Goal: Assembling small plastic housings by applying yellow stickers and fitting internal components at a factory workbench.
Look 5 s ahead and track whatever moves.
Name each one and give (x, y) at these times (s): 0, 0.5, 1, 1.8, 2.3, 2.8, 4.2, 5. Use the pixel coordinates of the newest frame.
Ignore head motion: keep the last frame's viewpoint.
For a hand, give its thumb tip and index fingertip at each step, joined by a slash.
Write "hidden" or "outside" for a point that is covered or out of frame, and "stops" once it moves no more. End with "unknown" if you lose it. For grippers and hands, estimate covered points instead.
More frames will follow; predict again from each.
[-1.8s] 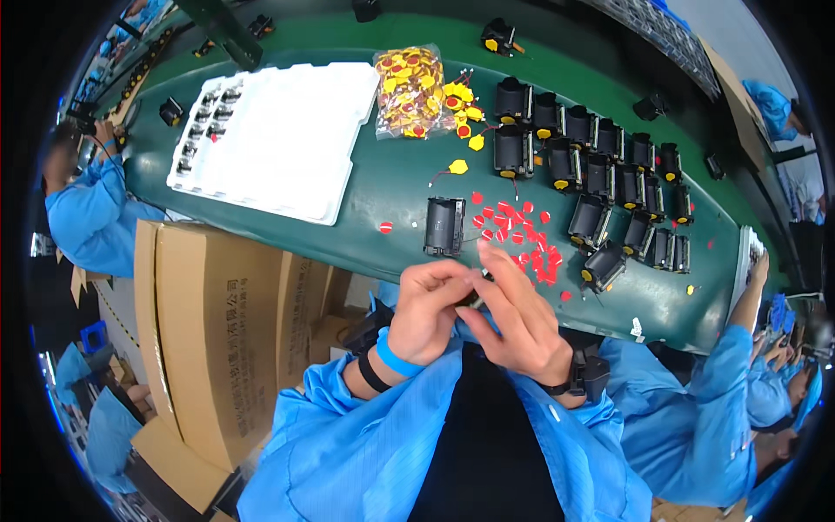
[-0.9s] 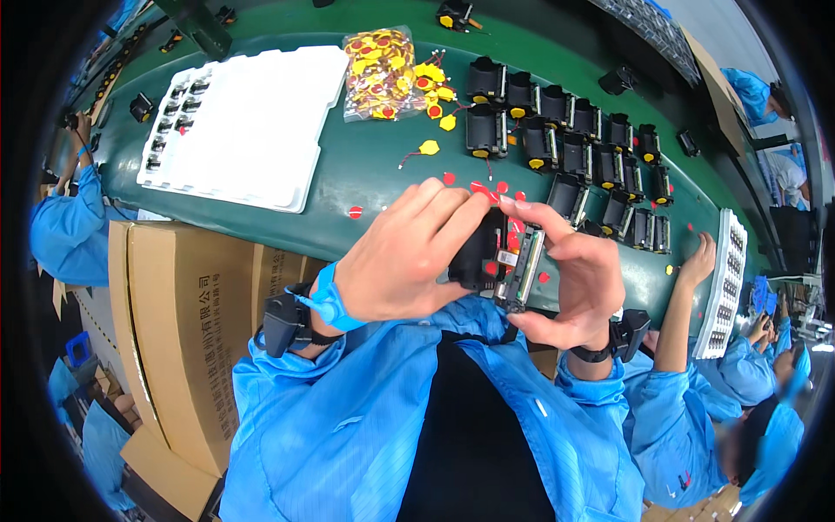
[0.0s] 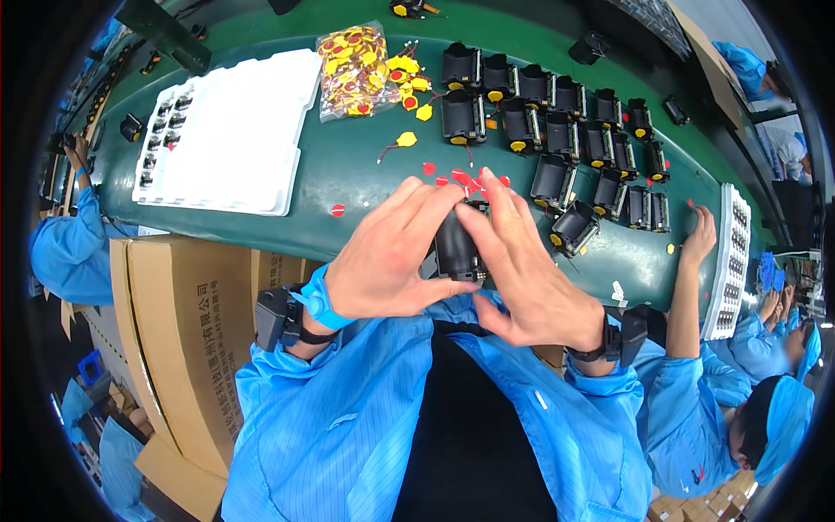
black plastic housing: (459, 244) (490, 239) (498, 279) (488, 281) (494, 285) (488, 284) (659, 90) (659, 90)
black plastic housing: (283, 4) (283, 4) (283, 4) (283, 4) (283, 4) (283, 4) (283, 4) (213, 2)
small printer mechanism: (503, 244) (515, 231) (513, 248) (509, 279) (515, 286) hidden hidden hidden
left hand: (460, 289)/(468, 194) (490, 271)/(497, 211) (478, 273)/(493, 252) (471, 268)/(488, 233) (486, 282)/(491, 248) (481, 293)/(503, 253) (197, 119)/(196, 114) (223, 29)/(220, 9)
right hand: (485, 289)/(466, 208) (510, 242)/(516, 251) (507, 285)/(522, 296) (511, 278)/(517, 295) (518, 291)/(520, 292) (503, 286)/(506, 283) (723, 139)/(718, 139) (475, 292)/(476, 289)

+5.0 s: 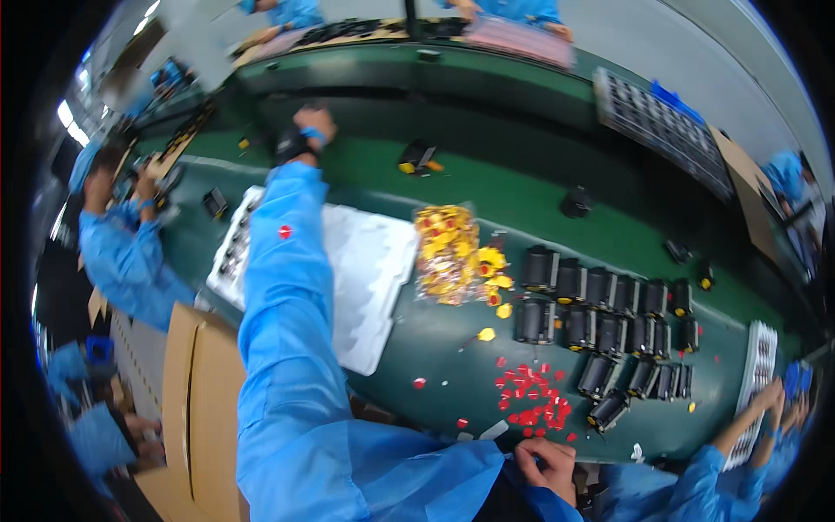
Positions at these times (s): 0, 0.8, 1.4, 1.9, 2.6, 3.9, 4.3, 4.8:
black plastic housing: (313, 110) (425, 339) (436, 353) (436, 353) (436, 353) (530, 438) (489, 392) (455, 355)
yellow adhesive disc with wire: (487, 334) (519, 395) (543, 441) (537, 435) (564, 428) (517, 458) (491, 419) hidden
left hand: (316, 131)/(314, 107) (444, 360)/(432, 345) (530, 448)/(544, 442) (527, 447)/(530, 443) (449, 364)/(426, 358) (510, 462)/(514, 452) (484, 425)/(482, 415) (254, 242)/(264, 221)
right hand: (520, 451)/(521, 450) (484, 346)/(487, 340) (554, 437)/(539, 450) (549, 434)/(536, 444) (571, 432)/(567, 439) (516, 465)/(531, 408) (516, 447)/(545, 389) (573, 437)/(576, 420)

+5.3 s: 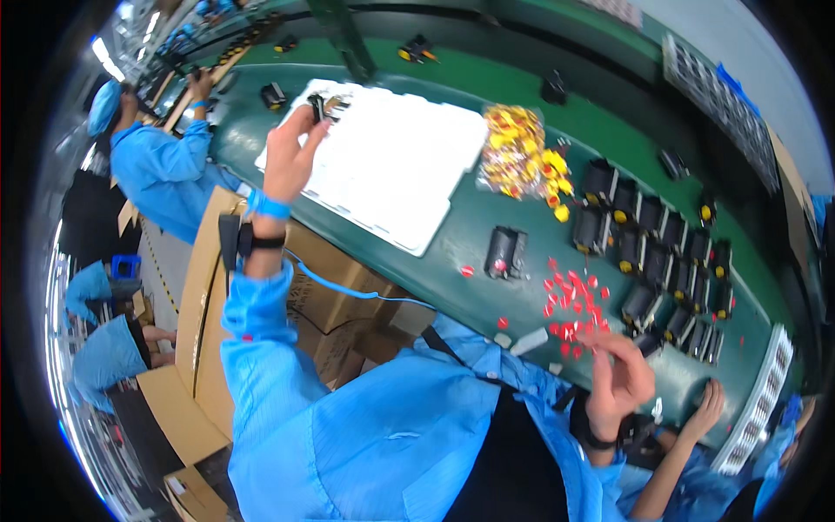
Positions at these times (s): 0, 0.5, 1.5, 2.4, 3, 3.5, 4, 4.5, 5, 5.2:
black plastic housing: (505, 252) (505, 252) (563, 328) (566, 337) (560, 352) (590, 349) (581, 347) (586, 354) (607, 339) (607, 338)
small printer mechanism: (317, 108) (532, 354) (588, 333) (588, 340) (602, 338) (613, 337) (603, 335) (599, 343) (629, 332) (623, 335)
left hand: (328, 120)/(323, 121) (528, 375)/(540, 358) (532, 343)/(577, 289) (547, 366)/(583, 292) (530, 372)/(562, 329) (529, 313)/(545, 281) (580, 337)/(590, 315) (563, 351)/(594, 322) (577, 334)/(584, 307) (596, 333)/(603, 315)
right hand: (598, 353)/(599, 338) (528, 376)/(534, 335) (568, 364)/(596, 308) (571, 387)/(575, 345) (566, 346)/(578, 319) (606, 339)/(600, 334) (596, 343)/(611, 319) (589, 349)/(597, 351) (617, 338)/(624, 353) (616, 340)/(624, 352)

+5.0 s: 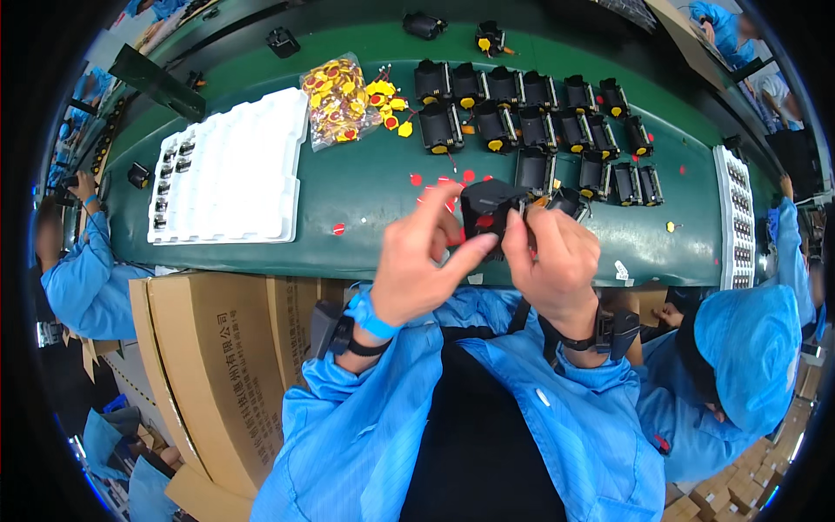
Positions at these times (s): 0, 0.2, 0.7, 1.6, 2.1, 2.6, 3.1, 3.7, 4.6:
black plastic housing: (491, 219) (489, 218) (572, 127) (506, 19) stops
black plastic housing: (282, 42) (282, 42) (282, 42) (282, 42) (282, 42) (282, 42) (282, 42) (282, 42) (326, 183)
left hand: (469, 233)/(462, 203) (489, 222)/(487, 201) (411, 222)/(422, 192) (231, 160)/(226, 173) (388, 145)/(393, 122) (382, 166)/(386, 145) (383, 160)/(387, 133) (373, 168)/(376, 153) (338, 217)/(320, 205)
right hand: (512, 216)/(528, 228) (510, 219)/(526, 227) (579, 149)/(595, 153) (606, 30)/(618, 36) (519, 237)/(520, 223) (470, 241)/(467, 233) (466, 249)/(465, 244) (454, 232)/(455, 225) (400, 183)/(396, 170)

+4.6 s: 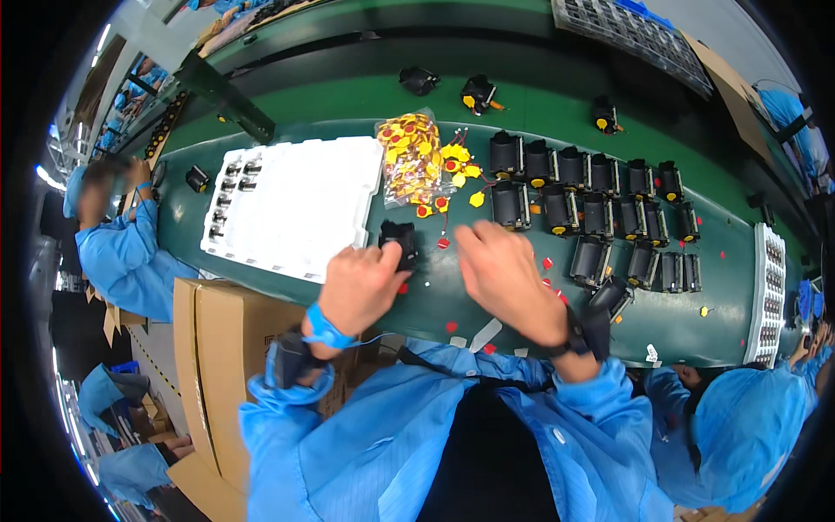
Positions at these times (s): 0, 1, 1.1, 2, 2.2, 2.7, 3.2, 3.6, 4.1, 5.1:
black plastic housing: (398, 244) (402, 262) (402, 262) (402, 262) (402, 262) (402, 262) (405, 255) (509, 306) (518, 306) (434, 263)
yellow adhesive disc with wire: (441, 204) (507, 290) (507, 288) (542, 311) (543, 318) (628, 319) (551, 315) (513, 316) (521, 320) hidden
left hand: (403, 276)/(389, 264) (498, 301)/(497, 306) (489, 299)/(483, 294) (531, 327)/(534, 326) (531, 330)/(539, 328) (514, 313)/(506, 308) (409, 287)/(417, 271) (507, 334)/(508, 317) (502, 342)/(511, 322) (461, 302)/(452, 286)
right hand: (469, 257)/(467, 245) (559, 316)/(562, 312) (565, 323)/(568, 317) (553, 313)/(541, 332) (554, 321)/(543, 339) (639, 324)/(621, 340) (559, 325)/(556, 330) (528, 326)/(537, 325) (534, 328)/(541, 333) (518, 302)/(514, 263)

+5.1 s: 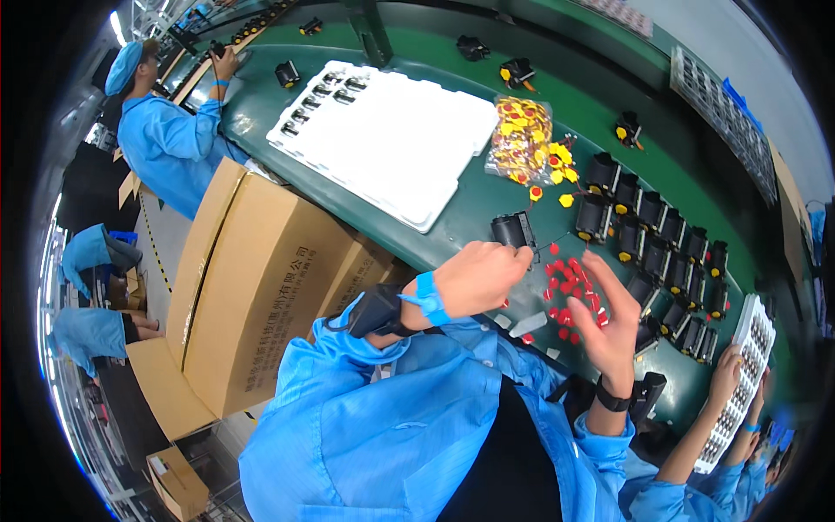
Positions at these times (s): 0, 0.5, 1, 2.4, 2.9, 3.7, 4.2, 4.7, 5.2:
black plastic housing: (514, 235) (519, 240) (519, 240) (580, 310) (581, 309) (587, 315) (582, 308) (583, 319) (572, 324)
small printer mechanism: (343, 98) (349, 98) (429, 133) (608, 316) (611, 315) (604, 317) (604, 312) (610, 319) (593, 325)
left hand: (522, 281)/(520, 264) (340, 97)/(356, 88) (436, 149)/(429, 156) (556, 327)/(599, 270) (560, 328)/(594, 273) (566, 332)/(597, 277) (566, 338)/(604, 274) (567, 347)/(615, 281) (563, 353)/(603, 286)
right hand: (575, 301)/(587, 264) (609, 327)/(608, 317) (555, 312)/(561, 280) (583, 353)/(621, 292) (586, 349)/(622, 295) (584, 350)/(610, 301) (580, 352)/(604, 307) (585, 358)/(610, 315) (570, 370)/(583, 317)

